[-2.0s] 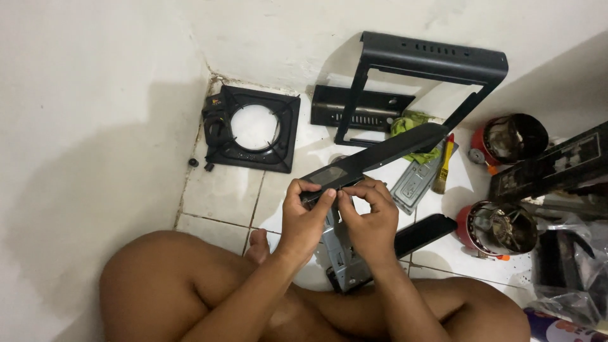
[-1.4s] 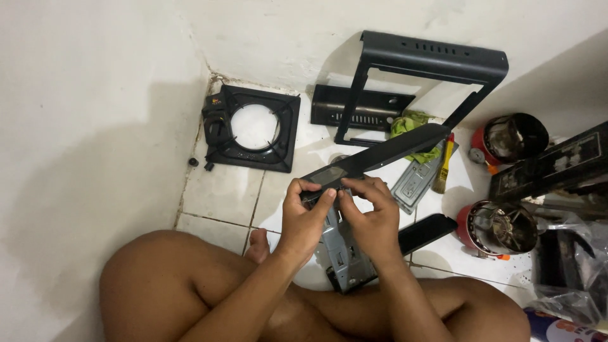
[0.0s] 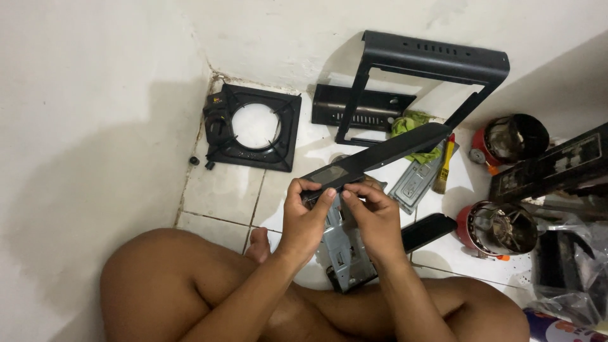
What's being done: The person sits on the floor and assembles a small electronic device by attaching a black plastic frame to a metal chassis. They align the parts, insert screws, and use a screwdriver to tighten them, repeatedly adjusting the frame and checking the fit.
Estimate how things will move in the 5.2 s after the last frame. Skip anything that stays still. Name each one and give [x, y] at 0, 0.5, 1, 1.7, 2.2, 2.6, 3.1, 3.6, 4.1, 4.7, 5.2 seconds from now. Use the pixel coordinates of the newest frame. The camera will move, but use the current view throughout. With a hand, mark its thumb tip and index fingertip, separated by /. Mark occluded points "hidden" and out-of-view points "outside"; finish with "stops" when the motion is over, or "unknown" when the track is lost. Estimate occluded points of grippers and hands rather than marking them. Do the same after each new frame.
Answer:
right hand: [342, 194]/[344, 188] [343, 194]/[345, 190] [347, 195]/[356, 199] [345, 191]/[348, 190] [344, 191]/[345, 189] [345, 189]/[349, 189] [346, 186]/[352, 190] [336, 189]/[343, 187] [340, 193]/[342, 188] [342, 185]/[346, 190] [390, 178]/[382, 188]

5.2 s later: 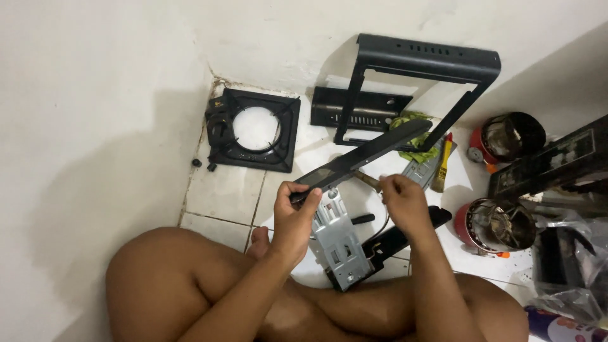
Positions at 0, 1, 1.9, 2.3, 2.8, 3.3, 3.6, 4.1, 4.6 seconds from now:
black-handled screwdriver: [360, 219] [386, 210] [363, 214] [358, 209] [365, 207] [362, 207] [357, 208] [362, 201] [366, 200]
right hand: [386, 178]/[379, 187] [391, 224]/[388, 204] [367, 225]/[365, 210] [372, 225]/[359, 205] [370, 223]/[373, 212] [369, 214]/[375, 212] [356, 224]/[362, 190] [361, 215]/[389, 182] [359, 202]/[390, 213]

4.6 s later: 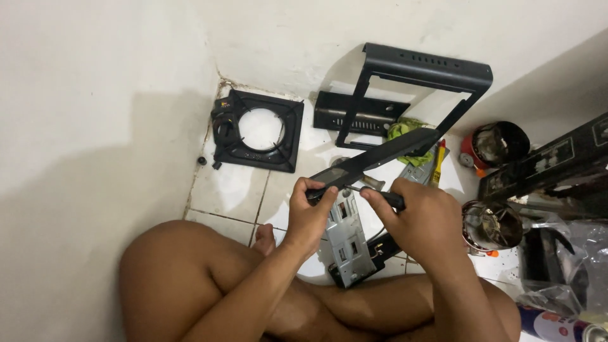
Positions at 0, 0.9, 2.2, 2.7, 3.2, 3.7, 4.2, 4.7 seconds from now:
metal stove chassis with black side panels: [346, 229] [342, 226] [345, 229] [347, 231] [347, 231] [340, 207] [335, 203] [335, 213]
black-handled screwdriver: [375, 195] [366, 184] [369, 192] [376, 203] [375, 195] [369, 211] [360, 217] [359, 226]
left hand: [333, 188]/[323, 189] [331, 185]/[321, 186] [330, 185]/[321, 187] [332, 187]/[323, 187] [336, 185]/[324, 185] [346, 180]/[305, 130] [315, 156]/[312, 130] [312, 167]/[323, 160]
right hand: [369, 198]/[396, 209] [378, 194]/[392, 186] [371, 192]/[371, 191] [377, 211]/[383, 201] [375, 206]/[382, 185] [360, 220]/[364, 206] [351, 220]/[349, 225] [352, 233]/[355, 237]

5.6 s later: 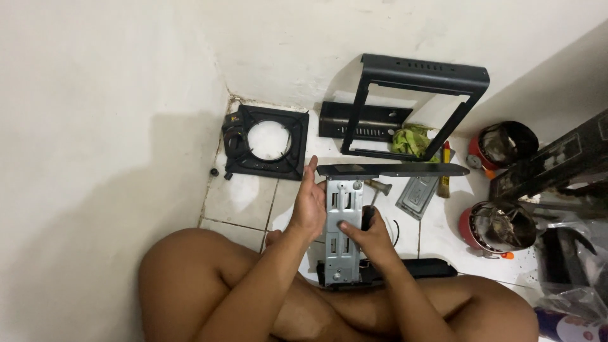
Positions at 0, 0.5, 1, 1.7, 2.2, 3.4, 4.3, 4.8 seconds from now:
left hand: [303, 167]/[311, 156] [283, 139]/[278, 132] [259, 162]/[259, 163] [248, 166]/[250, 172] [247, 163]/[250, 169] [329, 183]/[327, 185] [328, 185]/[326, 182] [320, 187]/[325, 183]

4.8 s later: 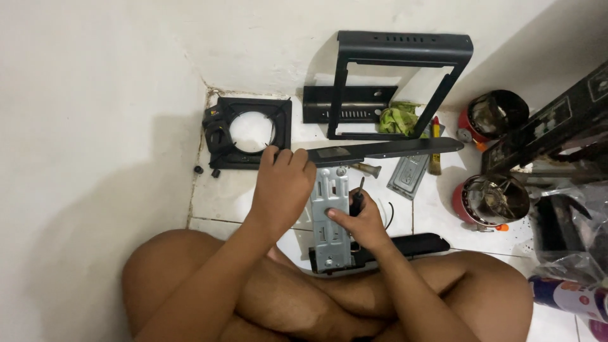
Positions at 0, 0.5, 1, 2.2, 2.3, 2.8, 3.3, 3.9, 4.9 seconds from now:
left hand: [304, 174]/[310, 169] [300, 171]/[299, 167] [305, 173]/[300, 169] [305, 172]/[302, 175] [303, 172]/[302, 175] [308, 172]/[308, 175] [305, 171]/[307, 174] [297, 170]/[296, 169] [309, 165]/[309, 167]

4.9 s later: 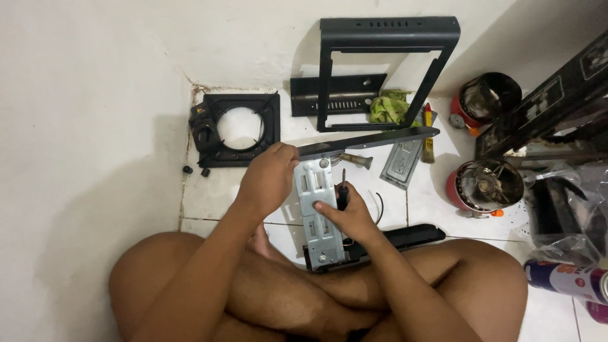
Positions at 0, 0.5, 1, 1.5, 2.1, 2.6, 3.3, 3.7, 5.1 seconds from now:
metal stove chassis with black side panels: [316, 198] [320, 196] [325, 204] [328, 203] [326, 204] [326, 205] stops
black-handled screwdriver: [343, 191] [346, 189] [371, 182] [374, 174] [388, 164] [389, 165] [390, 164] [391, 165] [397, 168]
left hand: [294, 159]/[295, 161] [293, 154]/[296, 155] [300, 155]/[301, 154] [301, 157]/[301, 159] [300, 158]/[301, 159] [298, 164]/[301, 164] [299, 171]/[298, 172] [301, 171]/[298, 171] [305, 186]/[306, 187]
right hand: [314, 205]/[333, 200] [321, 203]/[336, 201] [375, 158]/[362, 165] [379, 141]/[386, 168] [373, 145]/[378, 164] [373, 148]/[369, 155] [374, 150]/[370, 159] [373, 151]/[370, 161] [380, 154]/[380, 169]

